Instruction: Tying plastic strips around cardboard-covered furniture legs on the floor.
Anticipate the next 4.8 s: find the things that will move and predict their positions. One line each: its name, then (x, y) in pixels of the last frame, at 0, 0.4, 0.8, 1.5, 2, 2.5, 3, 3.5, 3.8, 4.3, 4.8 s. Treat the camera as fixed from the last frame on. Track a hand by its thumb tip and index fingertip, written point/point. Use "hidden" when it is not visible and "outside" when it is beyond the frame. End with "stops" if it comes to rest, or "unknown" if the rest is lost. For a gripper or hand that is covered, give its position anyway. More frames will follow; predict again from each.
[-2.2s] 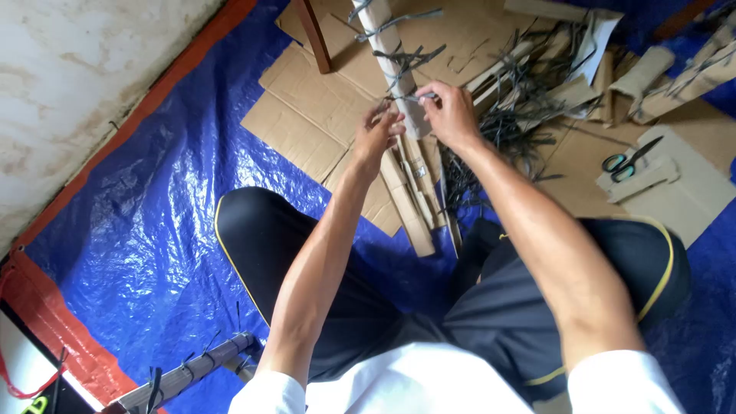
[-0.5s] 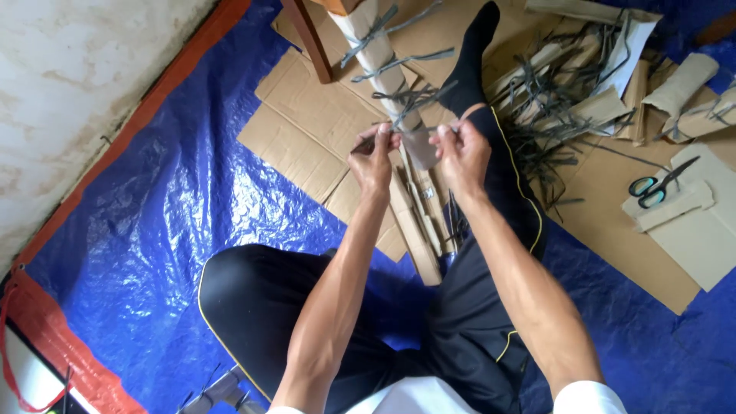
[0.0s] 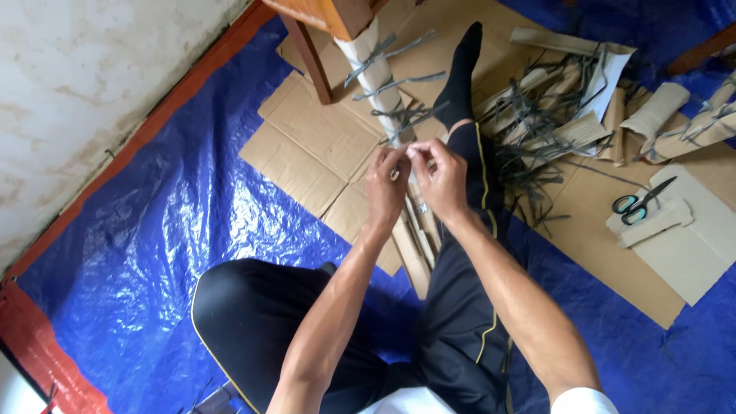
left hand: (409, 161)/(409, 145) (404, 159)/(406, 148) (400, 164)/(397, 155) (401, 163)/(396, 159) (402, 161)/(402, 144) stops

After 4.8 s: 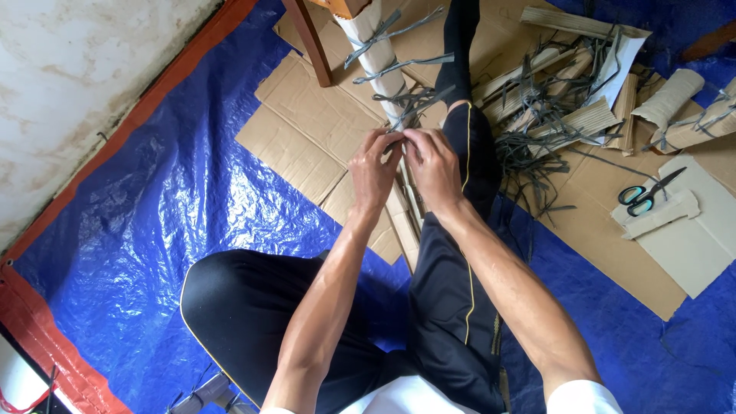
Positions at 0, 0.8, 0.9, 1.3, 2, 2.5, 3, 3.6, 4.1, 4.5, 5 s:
gray plastic strip: (401, 129) (405, 133) (406, 133) (404, 135) (415, 138) stops
left hand: (401, 145)/(399, 134) (404, 148)/(399, 138) (404, 148)/(399, 137) (404, 149)/(399, 143) (405, 205)/(402, 200) (448, 239)/(444, 239) (563, 344)/(557, 334) (424, 240)/(415, 225) (445, 211)/(446, 197) (427, 190)/(425, 188) (430, 199)/(436, 193)
right hand: (410, 143)/(408, 129) (411, 140)/(417, 137) (410, 139)/(417, 137) (404, 137)/(412, 142) (476, 184)/(486, 175) (519, 260)/(522, 260) (686, 378)/(699, 380) (494, 228)/(502, 215) (492, 169)/(494, 167) (482, 164)/(486, 159) (473, 158)/(474, 159)

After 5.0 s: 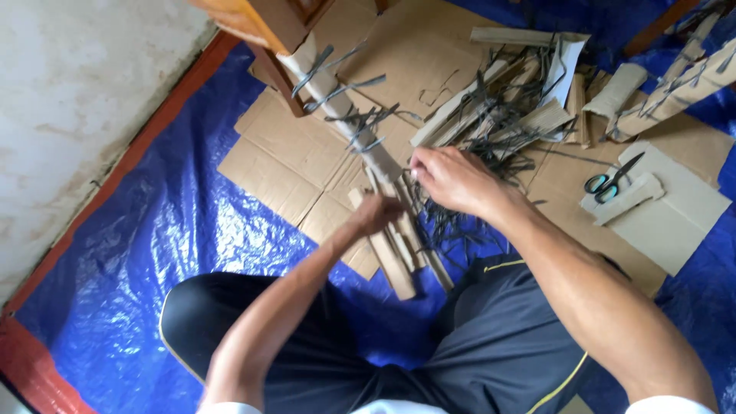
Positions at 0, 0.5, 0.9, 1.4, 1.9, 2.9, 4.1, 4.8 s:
thin gray plastic strip: (403, 209) (387, 153) (398, 155) hidden hidden hidden (377, 169) (386, 173)
left hand: (399, 214)/(405, 208) (375, 163)/(379, 152) (385, 220)/(372, 196) (389, 244)/(366, 234) (381, 239)/(364, 229) (383, 208)/(372, 195) (362, 163)/(362, 162) (370, 176)/(369, 174)
right hand: (415, 171)/(418, 171) (400, 163)/(402, 182) (411, 154)/(416, 167) (406, 160)/(413, 168) (404, 160)/(414, 166) (460, 131)/(463, 136) (402, 167)/(391, 159) (408, 169)/(408, 176)

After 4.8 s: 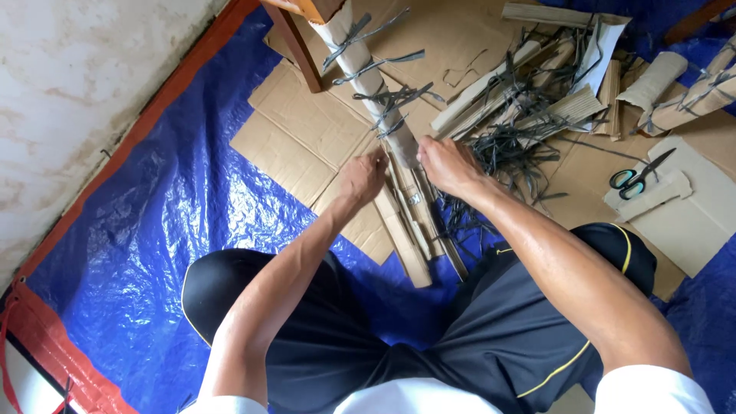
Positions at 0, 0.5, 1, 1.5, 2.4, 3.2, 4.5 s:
left hand: (386, 159)/(385, 157) (388, 167)/(387, 167) (397, 178)/(393, 179) (397, 183)/(395, 184) (400, 181)/(403, 179) (388, 167)/(396, 153) (396, 160)/(394, 162)
right hand: (425, 153)/(425, 160) (425, 159)/(423, 164) (415, 161)/(409, 163) (405, 164)/(403, 161) (406, 166)/(395, 164) (406, 169)/(401, 164) (410, 161)/(405, 158)

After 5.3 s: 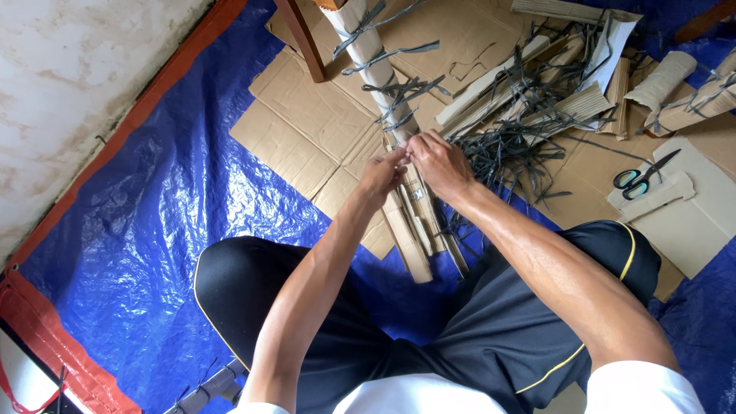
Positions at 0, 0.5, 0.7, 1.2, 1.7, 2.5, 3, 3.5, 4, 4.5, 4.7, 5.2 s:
thin gray plastic strip: (407, 154) (402, 141) (402, 141) (408, 135) (405, 150) (409, 145) (402, 143) (402, 147) (399, 142) (399, 138) (401, 141) (403, 141)
left hand: (402, 149)/(409, 158) (384, 143)/(393, 145) (378, 143)/(388, 146) (365, 136)/(375, 137) (406, 153)/(401, 140) (405, 152)/(404, 144) (398, 146)/(395, 143) (400, 155)/(397, 153) (397, 149)/(394, 147) (388, 146)/(393, 136) (399, 150)/(400, 137) (403, 148)/(399, 141)
right hand: (413, 148)/(413, 146) (422, 143)/(426, 143) (420, 142)/(429, 143) (441, 135)/(439, 139) (406, 153)/(410, 150) (413, 148)/(405, 144) (412, 143)/(410, 142) (411, 147)/(403, 142) (405, 148)/(399, 142) (404, 144)/(404, 141) (404, 148)/(405, 143) (411, 143)/(410, 138)

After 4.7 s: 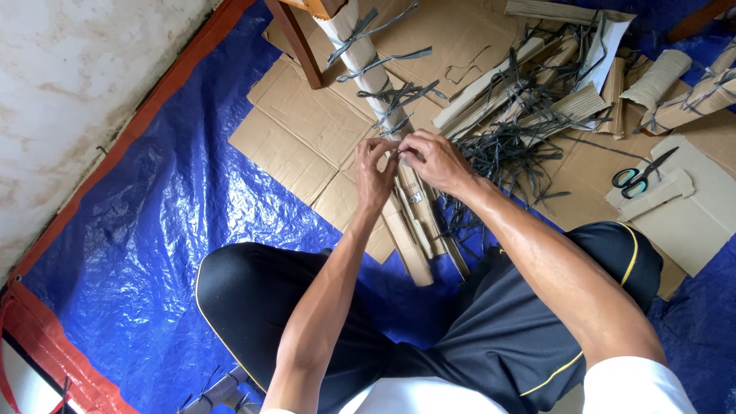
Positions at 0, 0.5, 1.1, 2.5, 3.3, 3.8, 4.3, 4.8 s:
left hand: (397, 156)/(397, 143) (401, 154)/(396, 148) (399, 146)/(400, 152) (391, 143)/(393, 149) (383, 162)/(387, 166) (392, 183)/(387, 183) (391, 179)/(388, 179) (395, 173)/(395, 167)
right hand: (402, 155)/(403, 150) (409, 149)/(407, 144) (410, 143)/(411, 141) (420, 145)/(418, 142) (468, 139)/(470, 134) (447, 203)/(445, 200) (458, 189)/(453, 179) (473, 135)/(469, 145)

